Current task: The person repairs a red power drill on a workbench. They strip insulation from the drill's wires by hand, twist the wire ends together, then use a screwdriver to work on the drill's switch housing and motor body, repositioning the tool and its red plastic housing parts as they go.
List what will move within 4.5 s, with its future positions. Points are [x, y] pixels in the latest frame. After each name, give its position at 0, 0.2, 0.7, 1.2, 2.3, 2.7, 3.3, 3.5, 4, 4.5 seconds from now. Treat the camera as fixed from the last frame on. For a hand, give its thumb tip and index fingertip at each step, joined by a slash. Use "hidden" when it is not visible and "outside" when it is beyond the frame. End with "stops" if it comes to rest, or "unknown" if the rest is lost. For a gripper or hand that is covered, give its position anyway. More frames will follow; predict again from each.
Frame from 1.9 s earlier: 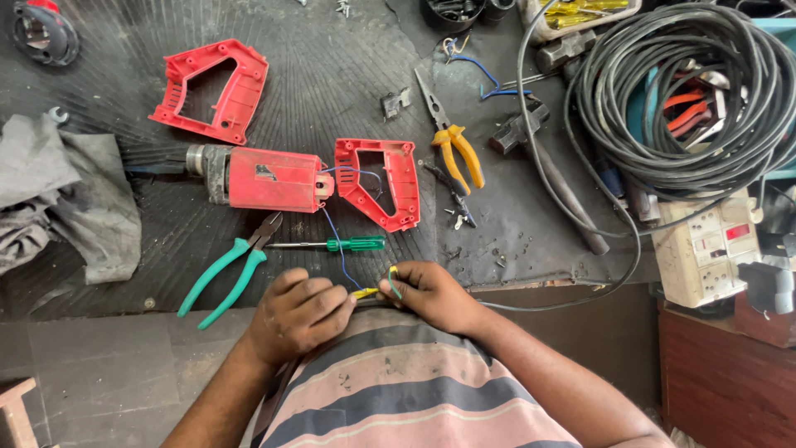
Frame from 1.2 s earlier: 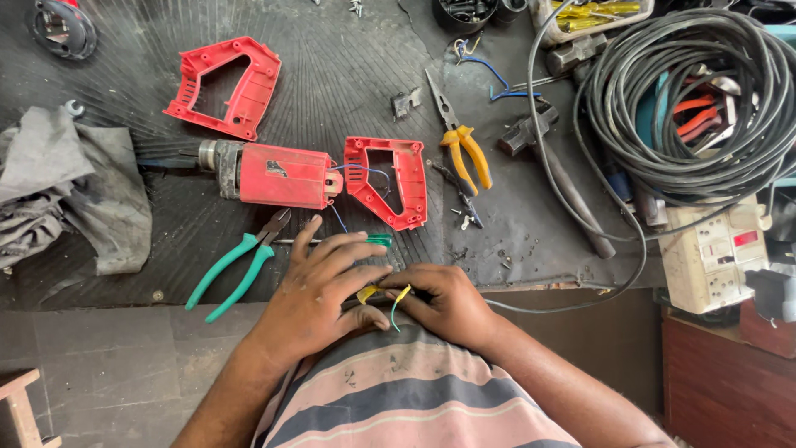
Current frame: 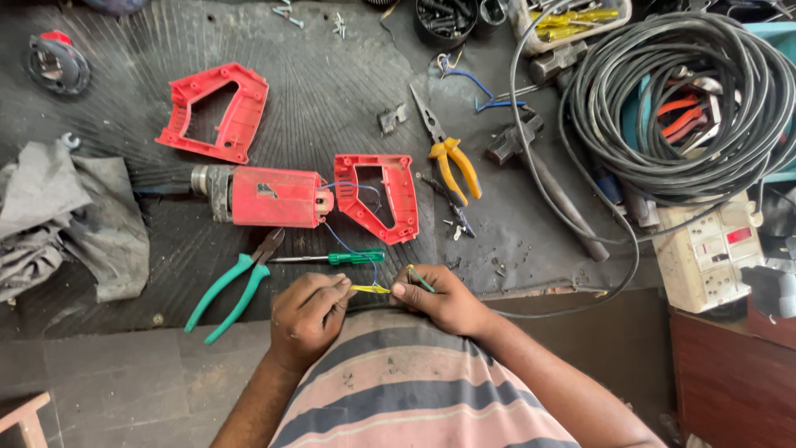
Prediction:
grey power cord with wire ends: [400, 287] [404, 288] [390, 289] [377, 286] [418, 318] [427, 398] [444, 279] [439, 284] [412, 309] [378, 336]
strip of yellow insulation tape: [368, 289] [371, 291] [362, 305] [357, 297] [400, 317] [401, 403] [429, 278] [421, 286] [396, 312] [365, 329]
left hand: [350, 289]/[344, 286] [356, 310]/[348, 291] [362, 292]/[371, 280] [349, 273]/[356, 280] [398, 334]/[373, 325] [361, 415]/[344, 406] [231, 374]/[254, 341] [242, 380]/[226, 376] [274, 359]/[273, 332] [362, 344]/[363, 334]
right hand: [393, 287]/[394, 302] [395, 289]/[397, 303] [398, 292]/[387, 282] [371, 295]/[372, 291] [420, 324]/[418, 319] [465, 406]/[452, 389] [454, 283]/[447, 280] [439, 286]/[437, 292] [410, 314]/[409, 328] [385, 344]/[385, 334]

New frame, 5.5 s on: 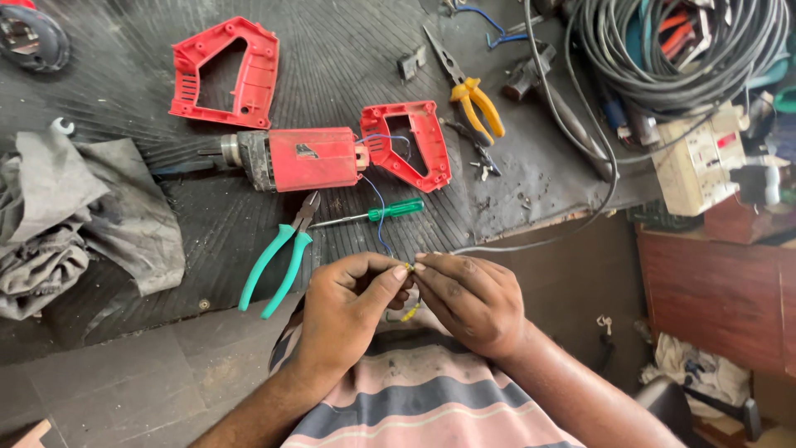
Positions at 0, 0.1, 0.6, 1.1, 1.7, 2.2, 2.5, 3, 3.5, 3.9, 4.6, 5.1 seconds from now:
grey power cord with wire ends: [413, 276] [415, 282] [444, 277] [453, 246] [477, 248] [455, 241] [458, 240] [469, 246] [476, 197] [477, 195] [560, 95] [494, 112]
strip of yellow insulation tape: [408, 266] [410, 272] [436, 267] [436, 231] [456, 241] [442, 226] [441, 225] [129, 245] [229, 254] hidden hidden hidden
left hand: [399, 273]/[407, 277] [401, 277]/[410, 279] [431, 276]/[432, 274] [436, 233]/[437, 234] [459, 245]/[454, 240] [444, 224]/[437, 228] [442, 221]/[436, 226] [155, 262]/[162, 253] [235, 257]/[247, 247] [241, 232]/[255, 227] [225, 237]/[223, 218] [251, 220]/[238, 228]
right hand: [419, 278]/[421, 266] [422, 280]/[425, 269] [456, 275]/[462, 264] [459, 242]/[453, 250] [487, 240]/[480, 253] [461, 235]/[459, 248] [462, 235]/[457, 248] [476, 240]/[478, 258] [490, 200]/[464, 197] [487, 199]/[479, 194] [565, 112]/[573, 99] [508, 150]/[515, 124]

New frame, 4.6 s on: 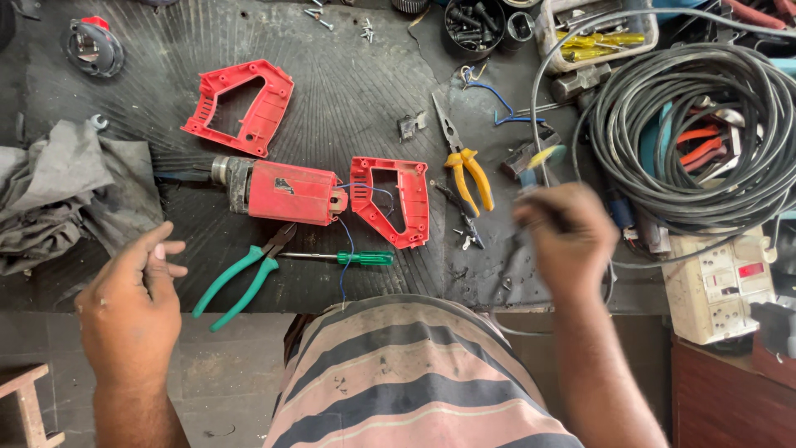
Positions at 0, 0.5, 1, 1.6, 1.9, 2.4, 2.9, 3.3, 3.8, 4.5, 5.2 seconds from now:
red drill motor body: [285, 193] [285, 193] [293, 195] [294, 194] [293, 196] [298, 191] [298, 191] [294, 190] [297, 191] [312, 202] [323, 214]
red plastic handle half: [392, 199] [392, 199] [407, 194] [423, 192] [418, 194] [418, 206] stops
grey power cord with wire ends: [529, 187] [456, 190] stops
left hand: [160, 250]/[165, 232] [194, 239]/[182, 243] [308, 242]/[293, 173] [296, 221]/[315, 169] [304, 223]/[313, 172] [299, 213]/[318, 165] [303, 216]/[318, 168] [298, 218]/[315, 167] [303, 223]/[311, 162] [319, 247]/[279, 163] [214, 302]/[187, 241]
right hand: [526, 204]/[531, 195] [456, 230]/[460, 207] [384, 244]/[366, 219] [377, 224]/[366, 171] [342, 250]/[348, 199] [315, 275]/[345, 197] [326, 272]/[337, 203] [333, 247]/[333, 202] [358, 240]/[361, 204] [386, 253]/[391, 225] [246, 258]/[295, 181]

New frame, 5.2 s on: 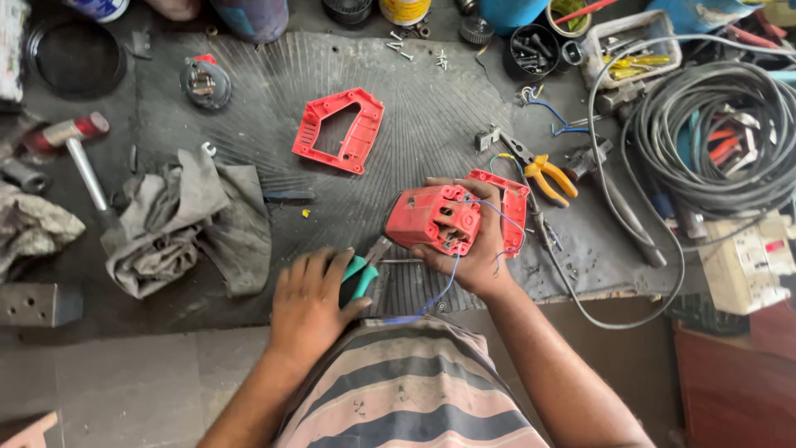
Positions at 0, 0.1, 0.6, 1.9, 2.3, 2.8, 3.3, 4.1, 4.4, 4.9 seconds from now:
red drill motor body: [438, 219] [434, 221] [440, 245] [445, 222] [447, 221] [434, 228] [434, 226] [428, 229] [429, 232] [470, 253]
green-handled cutting pliers: [359, 273] [351, 277] [304, 268] [514, 305] [506, 299] [484, 302] [444, 283] [429, 285] [367, 271] [374, 245]
left hand: [365, 301]/[346, 247] [347, 308]/[332, 257] [300, 299]/[299, 277] [462, 279]/[481, 252] [459, 270]/[473, 244] [441, 277]/[455, 249] [431, 265]/[434, 242] [435, 265]/[404, 252] [422, 283]/[390, 260] [375, 262]/[368, 233]
right hand: [415, 255]/[457, 187] [411, 251]/[455, 189] [414, 278]/[453, 207] [424, 273]/[459, 175] [423, 269]/[464, 178] [416, 274]/[453, 185] [414, 271]/[452, 181] [406, 253]/[461, 190] [408, 261]/[461, 193] [479, 304]/[470, 214]

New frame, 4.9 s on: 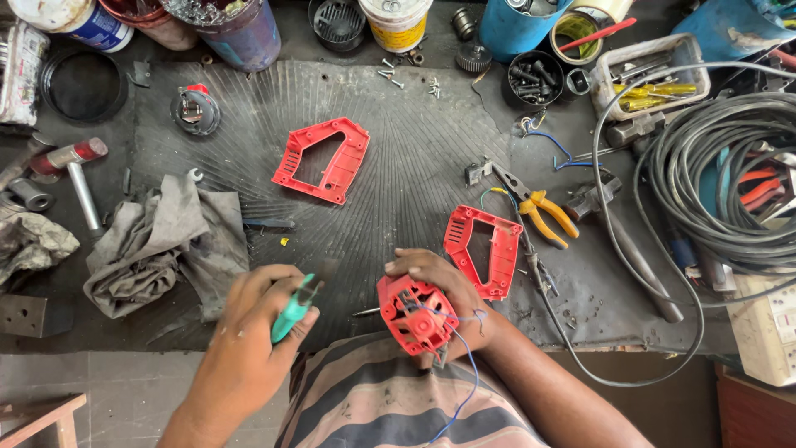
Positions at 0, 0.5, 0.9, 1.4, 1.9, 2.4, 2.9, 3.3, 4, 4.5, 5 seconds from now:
red drill motor body: [415, 314] [423, 312] [419, 309] [417, 310] [413, 304] [416, 295] [409, 277] [417, 272] [429, 273] [422, 302] [423, 296]
green-handled cutting pliers: [297, 306] [338, 296] [337, 284] [340, 293] [312, 270] [297, 261] stops
small carbon brush with holder: [407, 302] [415, 300] [412, 295] [410, 295] [402, 282] [393, 288] [377, 274] [363, 277] [376, 282] [402, 299] [390, 291]
left hand: [311, 316]/[306, 286] [283, 300]/[319, 244] [272, 275]/[313, 222] [288, 294]/[310, 253] [308, 293]/[302, 249] [313, 292]/[305, 253] [371, 281]/[364, 261] [349, 258]/[369, 267] [381, 283]/[388, 257] [397, 311]/[397, 287] [385, 300]/[392, 278]
right hand: [423, 370]/[414, 273] [420, 368]/[419, 272] [415, 366]/[414, 266] [412, 362]/[411, 267] [412, 358]/[411, 260] [415, 338]/[416, 255] [421, 314]/[448, 259] [448, 303]/[459, 257] [451, 303]/[473, 252] [422, 331]/[426, 295] [408, 304]/[410, 288]

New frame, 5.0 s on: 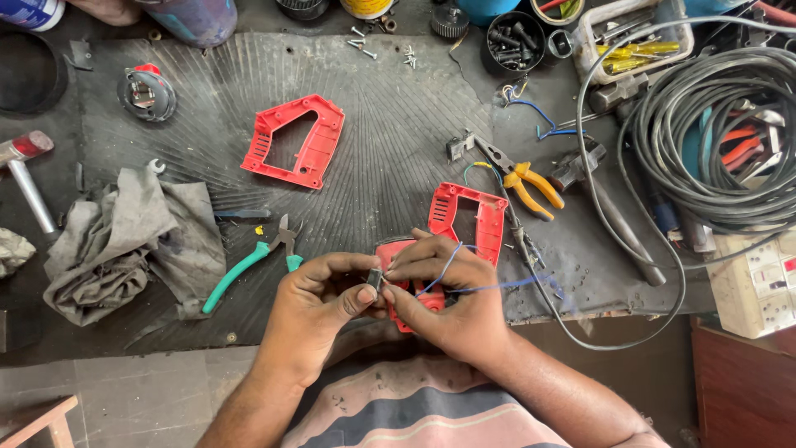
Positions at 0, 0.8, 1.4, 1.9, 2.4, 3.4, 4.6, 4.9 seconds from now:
red drill motor body: [409, 284] [404, 285] [408, 278] [416, 273] [413, 273] [418, 245] [391, 258] [384, 274]
small carbon brush with holder: [374, 280] [372, 285] [358, 254] [401, 259] [400, 257] hidden [364, 95] [364, 95]
left hand: [369, 290]/[375, 266] [372, 298]/[380, 265] [351, 269]/[353, 245] [373, 279]/[371, 256] [352, 242]/[367, 228] [374, 101]/[384, 117] [401, 283]/[396, 268] [403, 286]/[398, 275]
right hand: [394, 294]/[395, 277] [391, 285]/[393, 275] [406, 272]/[409, 264] [408, 272]/[412, 251] [408, 267]/[409, 246] [425, 291]/[442, 215] [409, 290]/[418, 259] [412, 285]/[423, 275]

